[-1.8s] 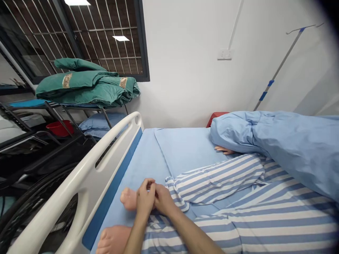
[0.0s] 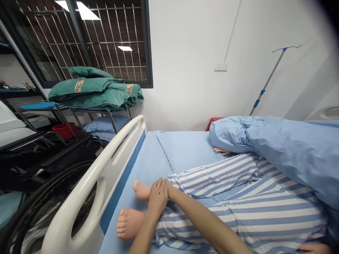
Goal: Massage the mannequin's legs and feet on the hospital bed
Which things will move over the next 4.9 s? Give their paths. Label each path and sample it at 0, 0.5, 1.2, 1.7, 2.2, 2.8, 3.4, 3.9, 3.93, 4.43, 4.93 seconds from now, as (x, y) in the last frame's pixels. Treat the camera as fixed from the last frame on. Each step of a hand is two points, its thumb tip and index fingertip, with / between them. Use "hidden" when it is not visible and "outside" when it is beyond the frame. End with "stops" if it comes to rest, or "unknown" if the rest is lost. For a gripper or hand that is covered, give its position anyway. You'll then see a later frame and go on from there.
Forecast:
mannequin leg in striped pajamas: (199, 182) (199, 184) (199, 186) (201, 178) (196, 180) (196, 180) (199, 178) (204, 173) (204, 175) (199, 183) (204, 171)
left hand: (164, 188)/(167, 180) (175, 188)/(172, 169) (160, 209)/(153, 194) (175, 192)/(176, 180) (161, 193)/(164, 183) (171, 193)/(173, 178) (164, 188)/(168, 177) (167, 185)/(168, 177) (168, 187)/(168, 179) (164, 202)/(164, 194) (162, 189)/(165, 174)

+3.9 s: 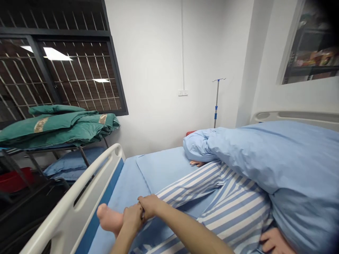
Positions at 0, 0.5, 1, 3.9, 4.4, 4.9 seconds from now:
mannequin leg in striped pajamas: (173, 195) (174, 205) (173, 191) (172, 197) (176, 199) (175, 199)
left hand: (142, 219)/(143, 210) (140, 241)/(142, 230) (135, 224)/(138, 205) (117, 222)/(122, 213) unknown
right hand: (144, 223)/(141, 204) (147, 241)/(144, 228) (138, 216)/(136, 208) (137, 224)/(137, 208) (142, 228)/(140, 218) (139, 229)/(137, 213)

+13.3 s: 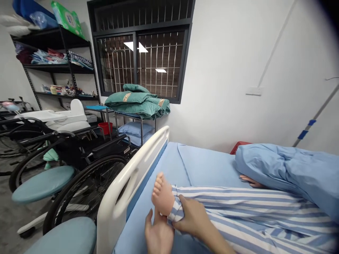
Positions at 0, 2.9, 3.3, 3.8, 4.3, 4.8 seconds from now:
mannequin leg in striped pajamas: (225, 197) (225, 197) (225, 197) (225, 197) (222, 192) (222, 184)
mannequin leg in striped pajamas: (241, 235) outside outside (230, 253) stops
right hand: (177, 222)/(179, 207) (171, 247)/(174, 231) (178, 231)/(171, 215) (222, 218)/(218, 213) (228, 224)/(223, 219) (241, 219)/(235, 206)

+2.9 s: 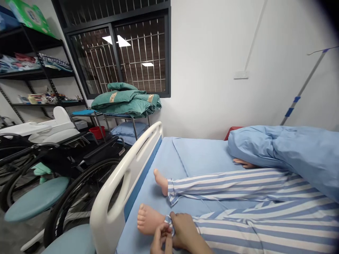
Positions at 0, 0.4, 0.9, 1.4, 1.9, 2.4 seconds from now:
mannequin leg in striped pajamas: (215, 186) (215, 186) (215, 186) (214, 178) (213, 170) (218, 179)
mannequin leg in striped pajamas: (241, 236) (235, 233) (226, 232) stops
right hand: (171, 237)/(172, 222) (175, 222)/(167, 208) (217, 202)/(213, 198) (223, 206)/(219, 202) (235, 199)/(229, 188) (232, 190)/(227, 184)

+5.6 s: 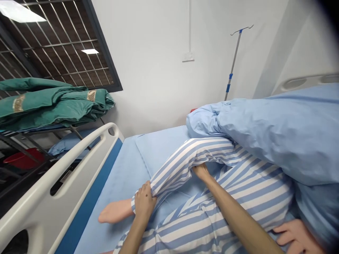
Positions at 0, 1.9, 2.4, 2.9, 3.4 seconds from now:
mannequin leg in striped pajamas: (179, 166) (172, 175) (171, 179) (167, 188) (161, 193)
left hand: (151, 196)/(151, 184) (134, 207)/(138, 191) (134, 206)/(138, 191) (131, 219)/(135, 202) outside/(138, 238)
right hand: (194, 165)/(189, 161) (189, 178)/(184, 173) unknown

